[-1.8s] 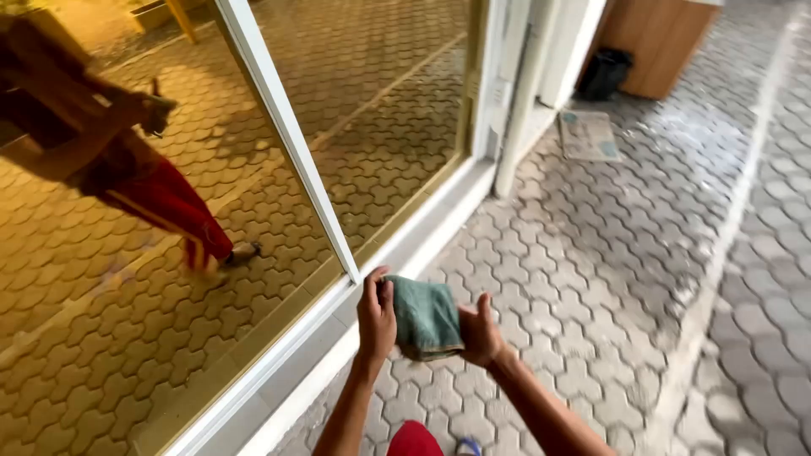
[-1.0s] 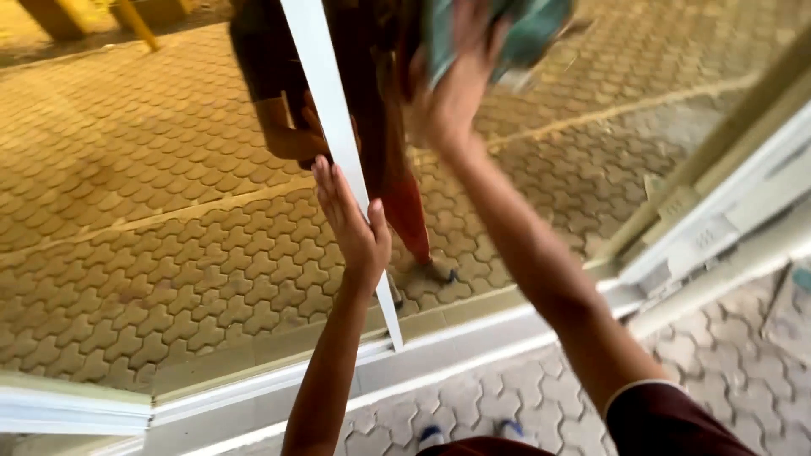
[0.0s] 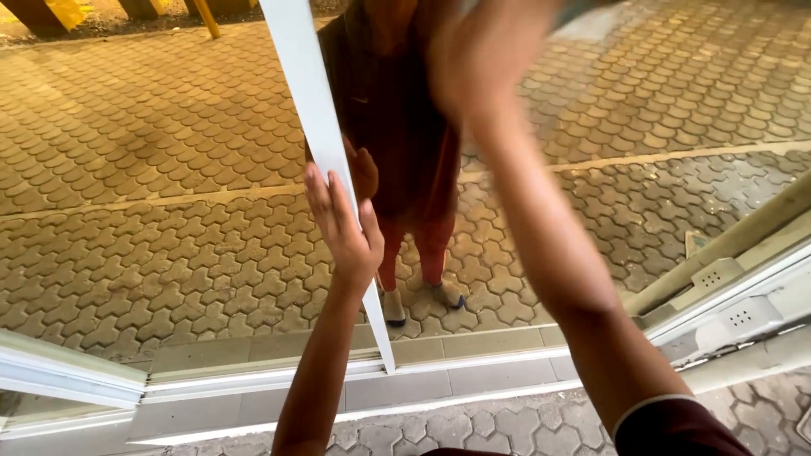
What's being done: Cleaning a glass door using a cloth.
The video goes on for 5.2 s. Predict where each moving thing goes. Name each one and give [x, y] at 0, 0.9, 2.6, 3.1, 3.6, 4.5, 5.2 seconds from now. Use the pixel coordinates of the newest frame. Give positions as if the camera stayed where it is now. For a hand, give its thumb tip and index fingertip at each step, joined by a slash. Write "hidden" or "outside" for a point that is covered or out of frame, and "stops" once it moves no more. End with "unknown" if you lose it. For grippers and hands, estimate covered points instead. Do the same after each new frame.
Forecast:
teal cleaning cloth: [548, 6] outside [558, 48] [497, 152] [485, 165] outside outside
left hand: [363, 204]/[330, 175] [347, 90]/[319, 34] [469, 130]/[451, 71] [465, 117]/[437, 60] [420, 118]/[390, 66] [459, 165]/[434, 127] [511, 182]/[489, 140]

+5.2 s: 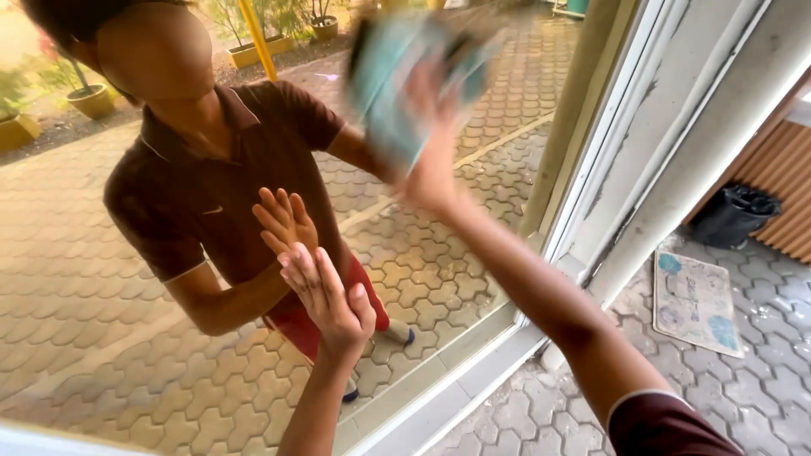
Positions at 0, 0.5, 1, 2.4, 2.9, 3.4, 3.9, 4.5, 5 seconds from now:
teal cleaning cloth: [408, 86] [486, 72] [489, 97] [492, 214] [450, 237] [440, 179] [430, 171] [396, 213] [286, 240]
left hand: [356, 285]/[316, 253] [412, 250]/[380, 193] [382, 230]/[337, 202] [437, 255]/[399, 228] [432, 286]/[393, 263] [379, 373]/[336, 356] [316, 422]/[266, 405] [293, 446]/[238, 437] outside
right hand: [403, 133]/[412, 94] [472, 124]/[487, 91] [463, 134]/[496, 108] [473, 237]/[491, 202] [442, 268]/[443, 238] [394, 241]/[426, 186] [386, 225]/[417, 189] [360, 252]/[398, 209] [294, 255]/[282, 247]

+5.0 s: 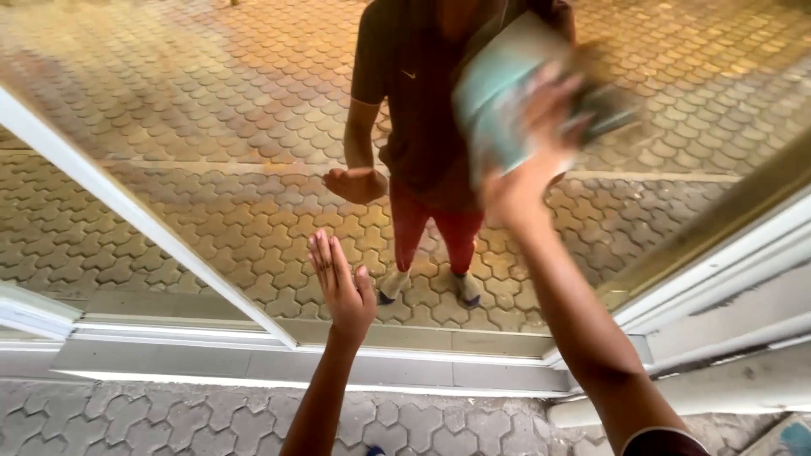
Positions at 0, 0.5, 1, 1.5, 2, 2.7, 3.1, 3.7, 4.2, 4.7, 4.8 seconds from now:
teal cleaning cloth: [522, 99] [334, 195] [301, 252] [299, 234] [343, 90] [243, 150] [246, 195] [292, 236] [241, 143] [294, 203] [270, 130]
left hand: [359, 268]/[331, 238] [267, 273]/[248, 245] [257, 263]/[234, 235] [270, 264]/[245, 245] [268, 256]/[237, 237] [249, 186]/[208, 138] [266, 209]/[246, 194] [321, 231]/[283, 210] [293, 124]/[232, 84] [332, 215]/[312, 192] [314, 151]/[285, 116]
right hand: [516, 118]/[517, 101] [367, 172]/[336, 168] [311, 265]/[284, 256] [310, 240]/[278, 226] [344, 121]/[311, 75] [247, 205]/[229, 141] [344, 144]/[350, 99] [385, 160]/[401, 110] [382, 153]/[409, 107] [367, 164]/[376, 125] [413, 187]/[433, 145]

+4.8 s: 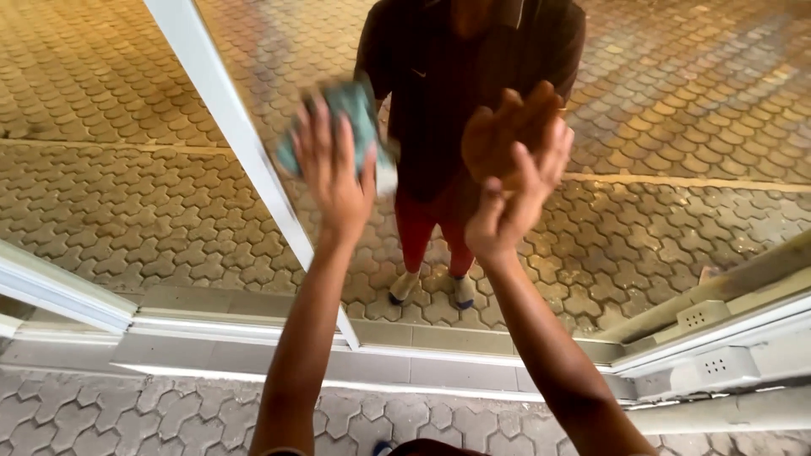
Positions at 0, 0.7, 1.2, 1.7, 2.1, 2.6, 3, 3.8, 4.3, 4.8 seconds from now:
teal cleaning cloth: [335, 133] [434, 111] [457, 238] [364, 260] [386, 195] [464, 146] [532, 204] [523, 301] [407, 328] [362, 363]
left hand: [377, 152]/[350, 118] [468, 138]/[468, 102] [467, 255]/[480, 239] [383, 267]/[382, 255] [413, 212]/[391, 188] [493, 167]/[484, 137] [536, 223]/[558, 208] [523, 295]/[536, 287] [388, 309]/[391, 294] [332, 337]/[326, 318]
right hand: [492, 182]/[512, 140] [591, 224]/[614, 202] [585, 234]/[607, 211] [509, 246]/[513, 228] [526, 252]/[532, 234] [614, 228]/[597, 222] [622, 239]/[606, 233] [622, 292]/[607, 286] [441, 317]/[437, 319] [370, 323]/[361, 330]

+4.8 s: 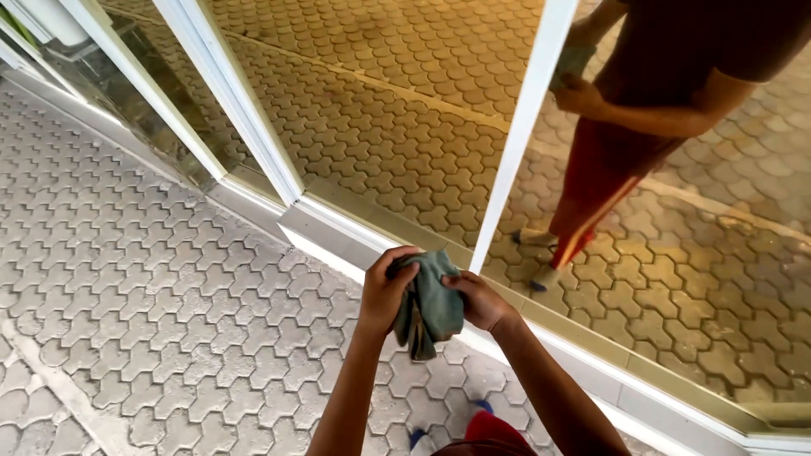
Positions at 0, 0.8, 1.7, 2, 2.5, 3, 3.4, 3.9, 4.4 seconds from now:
teal cleaning cloth: [427, 300] [443, 227] [508, 187] [581, 30] [506, 92] [484, 229] [589, 61] [510, 154] [447, 145]
left hand: [414, 263]/[415, 247] [413, 190]/[411, 163] [408, 122]/[417, 103] [414, 124]/[428, 106] [425, 138]/[435, 112] [419, 143]/[430, 125] [414, 140]/[422, 126] [406, 138]/[418, 130] [367, 120]/[375, 105]
right hand: [446, 272]/[436, 276] [485, 202]/[458, 204] [526, 193]/[518, 193] [563, 26]/outside [471, 94]/[503, 65] [472, 223]/[482, 213] [558, 61]/[572, 14] [503, 161]/[511, 122] [432, 142]/[442, 118]

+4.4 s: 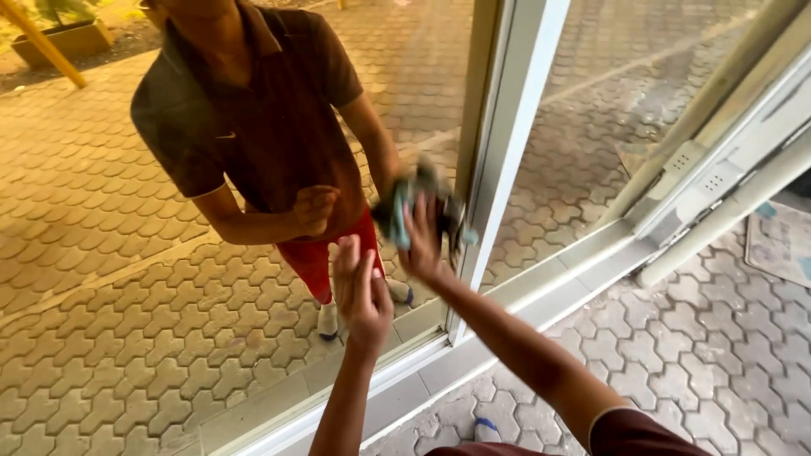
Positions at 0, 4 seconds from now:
teal cleaning cloth: [424, 215] [382, 140]
left hand: [373, 266]/[369, 244] [298, 323]/[230, 335]
right hand: [397, 228]/[398, 198] [351, 148]/[362, 104]

